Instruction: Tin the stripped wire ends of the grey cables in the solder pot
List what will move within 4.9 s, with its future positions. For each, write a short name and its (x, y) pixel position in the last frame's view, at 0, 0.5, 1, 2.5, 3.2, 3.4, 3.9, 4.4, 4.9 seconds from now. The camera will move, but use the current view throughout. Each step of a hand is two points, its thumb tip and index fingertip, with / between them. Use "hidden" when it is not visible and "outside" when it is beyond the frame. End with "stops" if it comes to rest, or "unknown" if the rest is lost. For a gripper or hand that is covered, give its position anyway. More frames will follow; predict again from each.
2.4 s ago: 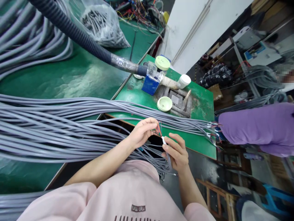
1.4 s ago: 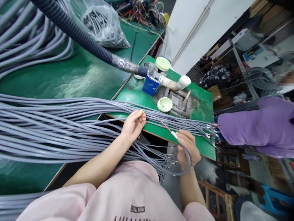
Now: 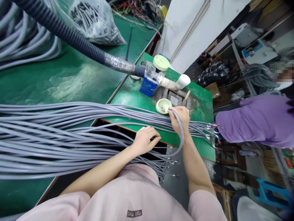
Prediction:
grey cable with stripped wire ends: (182, 131) (202, 127) (191, 123) (169, 153) (167, 149) stops
left hand: (161, 138)/(159, 138) (160, 137)/(159, 138) (161, 137)/(159, 138) (170, 145)/(168, 150) (168, 141)/(167, 145) (168, 141)/(166, 145) (164, 137)/(161, 138) (166, 140)/(162, 141) (165, 140)/(162, 140)
right hand: (169, 111)/(168, 109) (188, 101)/(186, 100) (189, 94)/(187, 96) (169, 154)/(167, 150) (166, 152)/(164, 152) (166, 153)/(164, 152) (165, 153)/(163, 153) (165, 150)/(164, 150) (164, 150)/(162, 149)

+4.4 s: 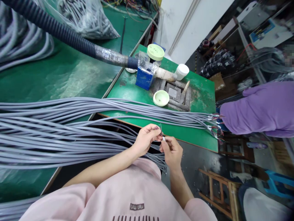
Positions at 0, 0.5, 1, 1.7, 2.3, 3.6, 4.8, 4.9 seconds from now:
grey cable with stripped wire ends: (164, 140) (163, 139) (163, 137) (162, 135) (162, 134) (164, 138) stops
right hand: (163, 141)/(161, 141) (162, 141)/(160, 141) (163, 139)/(162, 136) (163, 133)/(163, 135) (163, 131)/(160, 132) (163, 132)/(161, 130) (168, 131)/(168, 132) (165, 133)/(165, 133)

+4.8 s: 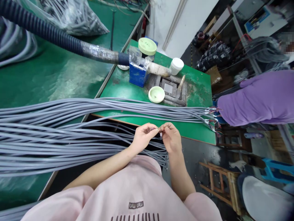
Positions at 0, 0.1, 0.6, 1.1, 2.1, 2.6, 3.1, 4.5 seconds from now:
grey cable with stripped wire ends: (161, 134) (160, 134) (159, 132) (165, 133) (182, 123) (182, 122) (191, 146) hidden
left hand: (159, 130)/(158, 131) (159, 130)/(158, 131) (159, 128)/(157, 129) (163, 134)/(163, 132) (154, 126)/(155, 127) (154, 126)/(155, 127) (156, 127)/(157, 126) (165, 137)/(167, 134)
right hand: (165, 127)/(164, 128) (162, 130)/(162, 129) (160, 128)/(160, 129) (167, 121)/(166, 124) (175, 88)/(174, 90) (174, 88)/(172, 89) (208, 131)/(209, 134) (179, 144)/(174, 140)

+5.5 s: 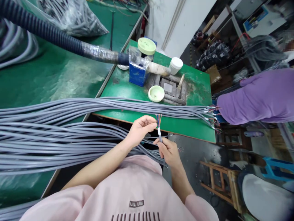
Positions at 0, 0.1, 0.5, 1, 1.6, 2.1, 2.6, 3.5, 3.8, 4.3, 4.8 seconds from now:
grey cable with stripped wire ends: (160, 138) (160, 138) (158, 138) (167, 151) (166, 150) (174, 137) (176, 121) (185, 114) (181, 113) stops
left hand: (158, 124)/(155, 123) (158, 124)/(156, 122) (158, 123)/(154, 124) (161, 132)/(161, 132) (159, 126)/(157, 129) (147, 115)/(149, 119) (153, 122)/(153, 122) stops
right hand: (159, 142)/(153, 145) (158, 142)/(153, 145) (156, 142)/(151, 145) (162, 130)/(154, 130) (162, 125)/(159, 126) (167, 110)/(167, 116) (162, 92)/(163, 97) (179, 83)/(178, 87) (176, 83)/(175, 85) (174, 84)/(174, 85) (176, 83)/(176, 84)

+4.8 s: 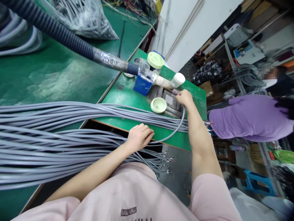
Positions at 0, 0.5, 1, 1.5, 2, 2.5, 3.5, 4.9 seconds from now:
grey cable with stripped wire ends: (180, 125) (178, 126) (181, 144) (165, 156) (165, 148) (161, 157) (160, 159) (184, 157)
left hand: (154, 134)/(153, 133) (153, 134)/(153, 133) (155, 135)/(155, 134) (159, 135)/(156, 132) (160, 135)/(158, 125) (162, 146)/(165, 144) (164, 150)/(163, 148) (157, 134)/(157, 134)
right hand: (178, 97)/(177, 98) (175, 98)/(175, 98) (174, 119)/(174, 125) (160, 134)/(159, 139) (165, 140)/(165, 130) (164, 148)/(164, 141) (178, 124)/(172, 129) (172, 137)/(170, 129)

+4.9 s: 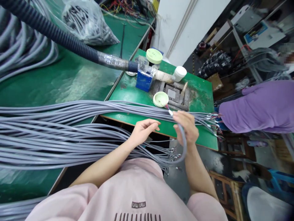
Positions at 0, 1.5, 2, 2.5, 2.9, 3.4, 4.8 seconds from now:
grey cable with stripped wire ends: (185, 142) (184, 115) (188, 109) (182, 108) (192, 109) (173, 152) (164, 143)
left hand: (158, 124)/(159, 125) (155, 123)/(156, 125) (155, 123)/(155, 124) (155, 123)/(156, 124) (155, 123)/(156, 124) (165, 130)/(167, 132) (165, 137)/(160, 138)
right hand: (173, 126)/(170, 117) (170, 92)/(168, 93) (186, 83)/(183, 84) (182, 83)/(180, 85) (187, 86)/(184, 86) (167, 144)/(166, 139) (163, 146)/(165, 149)

